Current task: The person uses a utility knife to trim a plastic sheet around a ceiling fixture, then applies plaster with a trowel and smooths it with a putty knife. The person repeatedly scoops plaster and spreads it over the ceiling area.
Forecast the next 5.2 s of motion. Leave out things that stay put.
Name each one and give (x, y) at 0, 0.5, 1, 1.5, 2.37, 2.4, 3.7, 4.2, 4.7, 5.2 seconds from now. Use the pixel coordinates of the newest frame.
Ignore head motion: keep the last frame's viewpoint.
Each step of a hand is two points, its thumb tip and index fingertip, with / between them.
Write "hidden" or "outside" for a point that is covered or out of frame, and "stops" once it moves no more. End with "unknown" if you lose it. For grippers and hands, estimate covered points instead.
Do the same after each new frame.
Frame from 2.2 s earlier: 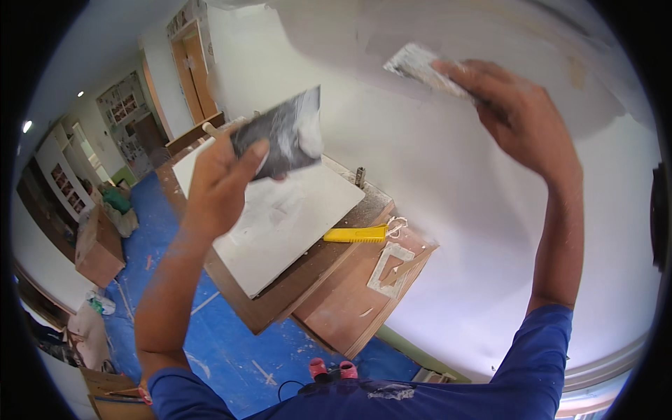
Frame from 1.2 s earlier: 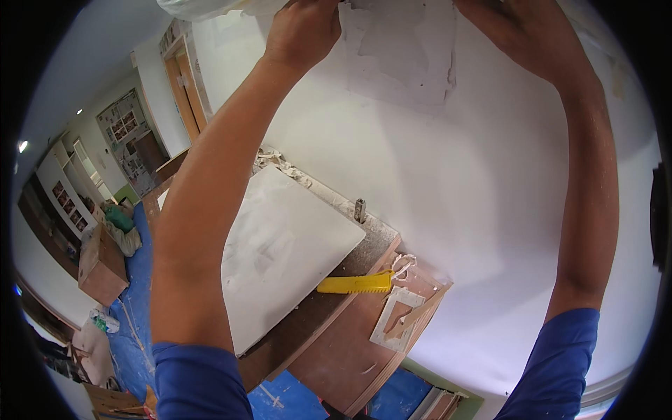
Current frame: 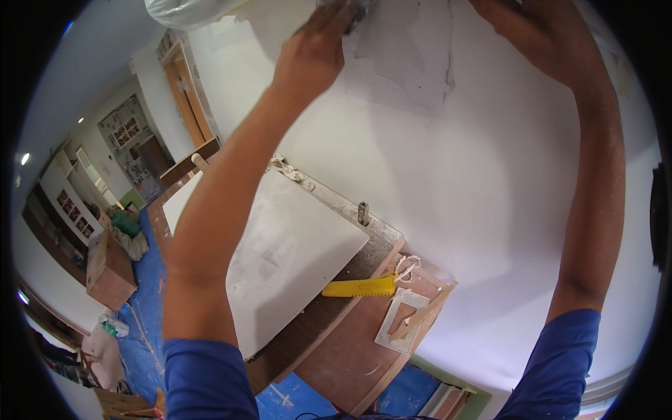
rectangular steel scraper blade: (350, 13) (331, 6) (347, 3) (337, 74) (354, 92) (354, 98) (343, 106) (286, 178) (337, 335) outside
wide putty knife with handle: hidden hidden hidden hidden hidden hidden hidden (497, 41) (403, 299) (435, 414)
left hand: (337, 31)/(354, 6) (309, 29)/outside (330, 16)/outside (309, 88)/(332, 59) (337, 114)/(358, 84) (338, 120)/(359, 91) (319, 127)/(342, 102) (277, 191)/(288, 172) (292, 336)/(314, 302) outside
right hand: outside (484, 0)/outside outside outside outside outside (493, 2)/outside (504, 79)/(471, 15) (429, 328)/(410, 295) outside/(421, 396)

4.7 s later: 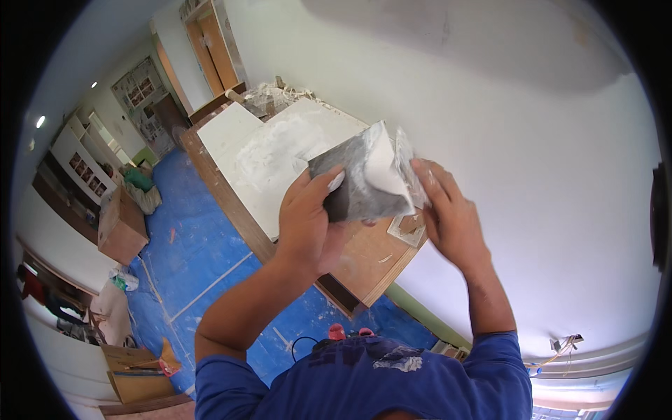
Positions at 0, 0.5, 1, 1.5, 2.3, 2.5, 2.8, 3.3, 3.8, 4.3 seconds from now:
rectangular steel scraper blade: (362, 176) (405, 285) (376, 202) (403, 258) (387, 80) outside outside outside outside outside
wide putty knife with handle: (412, 173) (443, 283) (424, 245) (435, 266) (481, 165) (518, 163) (528, 173) (527, 181) (527, 187) (526, 193)
left hand: (329, 169)/(346, 154) (371, 294)/(406, 290) (348, 202)/(362, 183) (367, 261)/(410, 238) (372, 93)/(377, 73) (386, 5)/outside outside outside (386, 6)/outside outside
right hand: (433, 208)/(416, 163) (465, 305)/(429, 264) (430, 258)/(433, 222) (464, 289)/(428, 245) (484, 199)/(484, 165) (517, 195)/(516, 167) (526, 202)/(525, 175) (526, 208)/(527, 179) (525, 213)/(526, 182) (522, 218)/(526, 185)

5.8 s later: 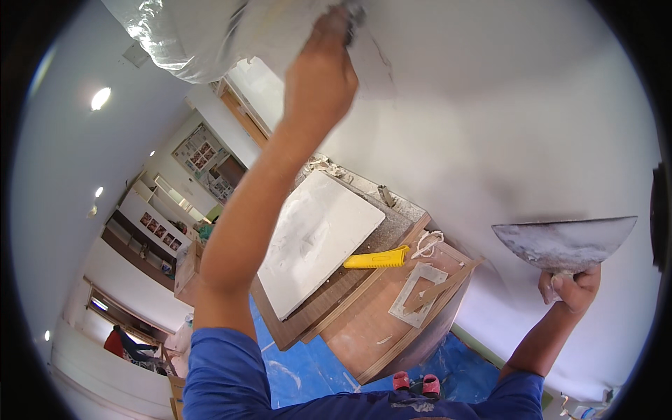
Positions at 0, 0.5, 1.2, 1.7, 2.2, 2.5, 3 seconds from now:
rectangular steel scraper blade: (349, 19) (391, 153) (372, 118) (331, 195) (378, 348) (328, 287) (327, 282)
wide putty knife with handle: (565, 246) (568, 250) (571, 251) (538, 243) (434, 345) (417, 332) (448, 334)
left hand: (341, 51)/(344, 12) (363, 173)/(369, 137) (373, 142)/(369, 124) (325, 227)/(328, 207) (341, 345)/(356, 349) (308, 302)/(321, 273) (305, 296)/(314, 277)
right hand: (559, 281)/(563, 236) (558, 285)/(568, 235) (559, 286)/(570, 237) (548, 289)/(537, 236) (447, 398)/(431, 331) (421, 371)/(386, 331) (444, 370)/(458, 314)

